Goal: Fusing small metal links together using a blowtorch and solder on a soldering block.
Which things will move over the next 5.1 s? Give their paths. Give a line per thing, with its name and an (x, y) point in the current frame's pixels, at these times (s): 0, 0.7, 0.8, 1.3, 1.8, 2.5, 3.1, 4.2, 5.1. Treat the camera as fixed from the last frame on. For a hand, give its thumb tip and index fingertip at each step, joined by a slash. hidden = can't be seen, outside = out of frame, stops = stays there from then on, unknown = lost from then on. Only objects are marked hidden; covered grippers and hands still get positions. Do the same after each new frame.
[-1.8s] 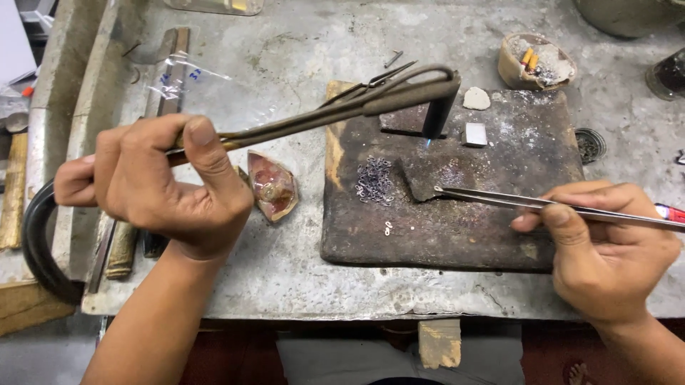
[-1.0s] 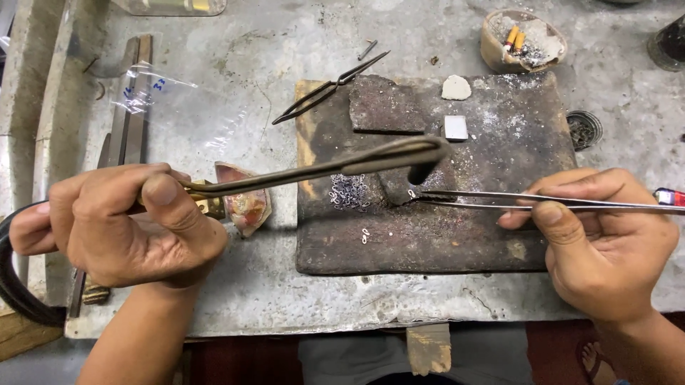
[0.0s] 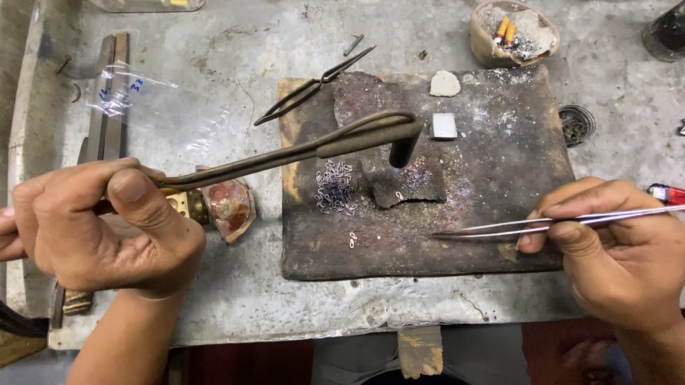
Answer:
brass blowtorch with hose: (236, 169) (265, 200) (266, 201) (262, 207) (260, 204) (245, 187) (242, 176) (241, 175) (264, 191)
long steel tweezers: (560, 224) (553, 179) (550, 173) (543, 165) (541, 165) (535, 165) (515, 182) (497, 192) (545, 164)
left hand: (119, 173)/(135, 179) (171, 198)/(184, 198) (173, 202)/(177, 190) (167, 212)/(163, 191) (164, 199)/(177, 200) (145, 187)/(154, 181) (141, 175)/(154, 181) (135, 174)/(152, 180) (166, 191)/(169, 181)
right hand: (556, 226)/(556, 216) (548, 174)/(553, 173) (557, 164)/(550, 164) (537, 152)/(532, 168) (534, 152)/(528, 168) (532, 152)/(528, 168) (503, 174)/(499, 194) (484, 188)/(483, 195) (544, 151)/(536, 167)

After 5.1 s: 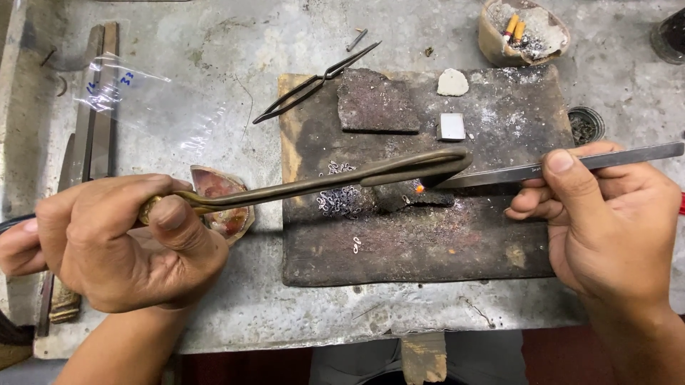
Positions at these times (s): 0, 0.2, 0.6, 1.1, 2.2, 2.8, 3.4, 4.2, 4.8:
brass blowtorch with hose: (265, 194) (267, 190) (271, 186) (272, 184) (270, 183) (265, 183) (266, 184) (256, 180) (271, 188)
left hand: (161, 196)/(164, 183) (163, 198)/(166, 184) (167, 198)/(160, 178) (172, 198)/(166, 179) (167, 196)/(164, 174) (158, 200)/(155, 176) (156, 203)/(150, 176) (133, 201)/(139, 182) (162, 209)/(161, 184)
right hand: (555, 153)/(547, 169) (563, 149)/(557, 167) (557, 147)/(559, 164) (556, 148)/(556, 162) (552, 147)/(549, 162) (552, 147)/(550, 162) (549, 146)/(549, 162) (550, 145)/(548, 162) (547, 144)/(541, 163)

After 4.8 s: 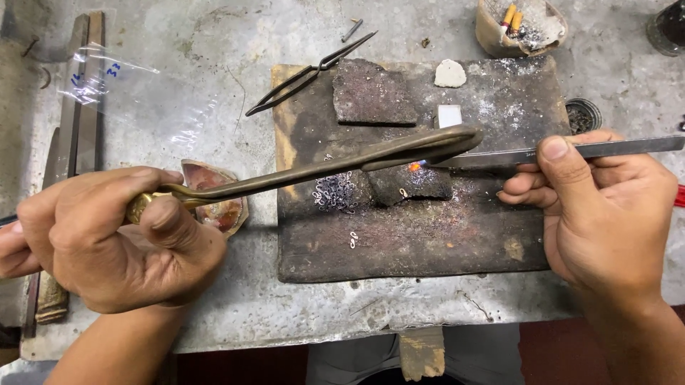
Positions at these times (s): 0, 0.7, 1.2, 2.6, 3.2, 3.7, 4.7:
brass blowtorch with hose: (268, 182) (266, 181) (243, 167) (241, 193) (240, 190) (247, 209) (242, 203)
long steel tweezers: (554, 153) (555, 154) (556, 154) (484, 283) stops
left hand: (154, 203)/(153, 177) (151, 191)/(142, 178) (80, 190)/(120, 178) (124, 186)/(137, 196) (124, 181)/(137, 191) (106, 218)/(102, 196) (102, 217)/(101, 193)
right hand: (549, 137)/(543, 156) (551, 138)/(548, 153) (550, 138)/(546, 156) (507, 318)/(493, 298) (491, 310)/(497, 298) (488, 306)/(493, 298) (497, 308)/(493, 297)

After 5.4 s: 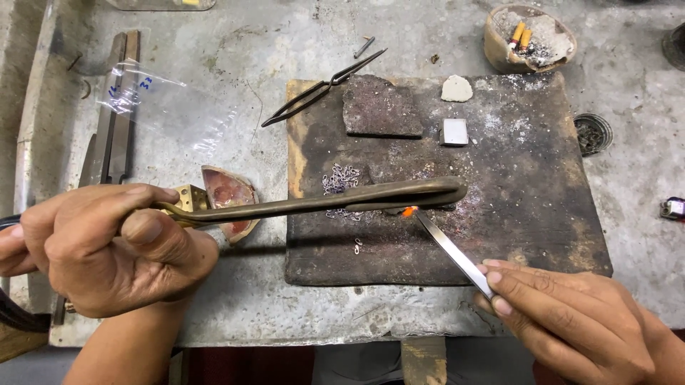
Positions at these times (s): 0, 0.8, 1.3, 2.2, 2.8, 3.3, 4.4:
brass blowtorch with hose: (262, 209) (260, 209) (261, 208) (236, 169) (228, 159) (190, 159) (119, 181)
long steel tweezers: (487, 289) (485, 288) (484, 288) (487, 288) (488, 289) (492, 297) (482, 265)
left hand: (140, 213)/(133, 195) (143, 213)/(134, 195) (142, 209)/(136, 194) (97, 184)/(119, 182) (85, 170)/(124, 180) (73, 184)/(110, 191) outside/(73, 185)
right hand: (510, 331)/(500, 301) (492, 315)/(501, 310) (492, 313)/(497, 303) (525, 361)/(495, 305) (506, 333)/(498, 302) (503, 319)/(502, 302) (468, 270)/(488, 265)

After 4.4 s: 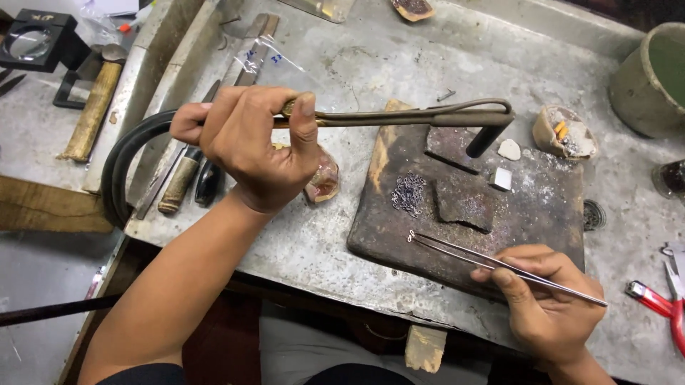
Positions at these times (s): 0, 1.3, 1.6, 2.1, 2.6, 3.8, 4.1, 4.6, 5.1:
brass blowtorch with hose: (348, 119) (379, 163) (379, 147) (377, 146) (389, 168) (391, 186) stops
long steel tweezers: (512, 271) (577, 274) (588, 285) (584, 287) (603, 238) (590, 232) stops
small silver link: (412, 232) (459, 218) stops
left hand: (300, 98)/(301, 111) (323, 125)/(314, 140) (329, 116)/(311, 133) (329, 116)/(313, 135) (345, 138)/(329, 145) (337, 159)/(331, 146) (337, 161)/(330, 148) (342, 158)/(334, 146) (347, 159)/(334, 145)
right hand: (498, 272)/(517, 270) (570, 274)/(593, 275) (577, 287)/(583, 283) (568, 289)/(579, 283) (591, 237)/(603, 237) (584, 233)/(590, 228) stops

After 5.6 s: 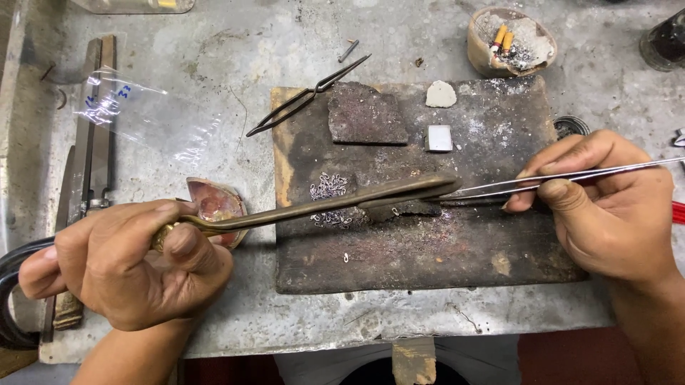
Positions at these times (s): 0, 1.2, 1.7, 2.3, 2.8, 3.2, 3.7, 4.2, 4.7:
brass blowtorch with hose: (273, 216) (273, 218) (272, 216) (269, 215) (269, 214) (248, 211) (242, 206) (246, 202) (268, 192)
long steel tweezers: (559, 180) (560, 180) (559, 179) (558, 179) (560, 177) (586, 150) (564, 153) (564, 151) (554, 160)
left hand: (162, 226)/(162, 208) (172, 229)/(170, 209) (172, 225)/(166, 209) (168, 220)/(164, 207) (161, 223)/(160, 207) (110, 231)/(114, 211) (111, 215)/(150, 207) (122, 216)/(146, 204) (167, 205)/(182, 194)
right hand: (545, 186)/(561, 178) (545, 187)/(561, 177) (544, 185)/(562, 177) (543, 186)/(559, 176) (542, 184)/(559, 176) (568, 140)/(601, 151) (546, 146)/(566, 152) (544, 145)/(564, 153) (545, 152)/(553, 163)

